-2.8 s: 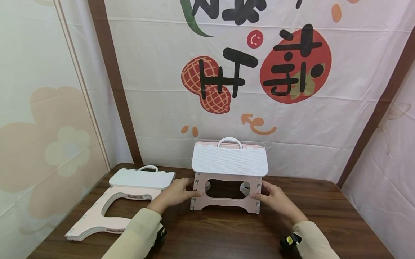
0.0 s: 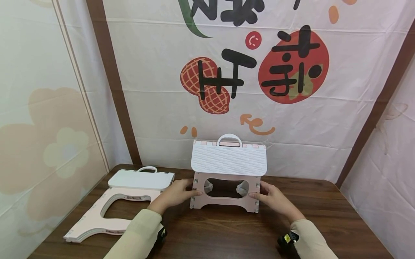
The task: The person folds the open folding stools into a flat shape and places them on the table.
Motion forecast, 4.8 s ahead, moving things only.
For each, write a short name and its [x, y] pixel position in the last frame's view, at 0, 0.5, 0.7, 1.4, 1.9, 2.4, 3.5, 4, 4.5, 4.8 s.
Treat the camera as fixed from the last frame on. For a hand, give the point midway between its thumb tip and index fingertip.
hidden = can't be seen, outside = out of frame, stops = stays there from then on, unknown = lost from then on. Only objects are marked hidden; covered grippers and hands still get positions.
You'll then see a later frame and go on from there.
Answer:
left hand: [193, 188] [193, 188] [193, 188] [193, 189] [193, 188] [193, 189] [190, 183] [189, 177] [187, 169] [188, 168]
right hand: [241, 189] [241, 189] [241, 189] [241, 189] [241, 189] [240, 189] [248, 186] [248, 183] [249, 177] [248, 175]

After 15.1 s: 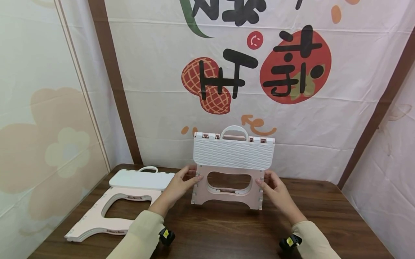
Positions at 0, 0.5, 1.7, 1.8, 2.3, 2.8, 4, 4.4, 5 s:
pink and white folding stool: [231, 169] [230, 169] [230, 169] [230, 169] [230, 171] [230, 173] [229, 178] stops
left hand: [192, 172] [192, 172] [193, 176] [193, 177] [194, 178] [193, 180] [193, 186] stops
right hand: [250, 178] [250, 178] [250, 182] [250, 182] [250, 184] [249, 186] [248, 192] [248, 193] [248, 195]

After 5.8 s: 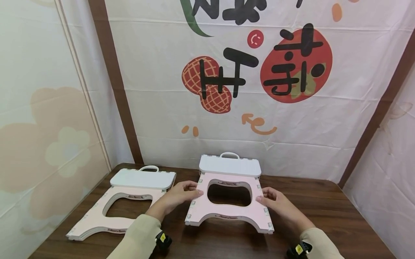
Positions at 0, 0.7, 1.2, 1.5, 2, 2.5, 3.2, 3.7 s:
pink and white folding stool: [230, 178] [235, 179] [240, 180] [243, 181] [251, 182] [260, 185] [270, 188] hidden
left hand: [192, 189] [197, 191] [202, 192] [206, 193] [213, 195] [222, 199] [231, 204] unknown
right hand: [249, 196] [253, 197] [259, 198] [263, 198] [271, 200] [280, 201] [290, 202] unknown

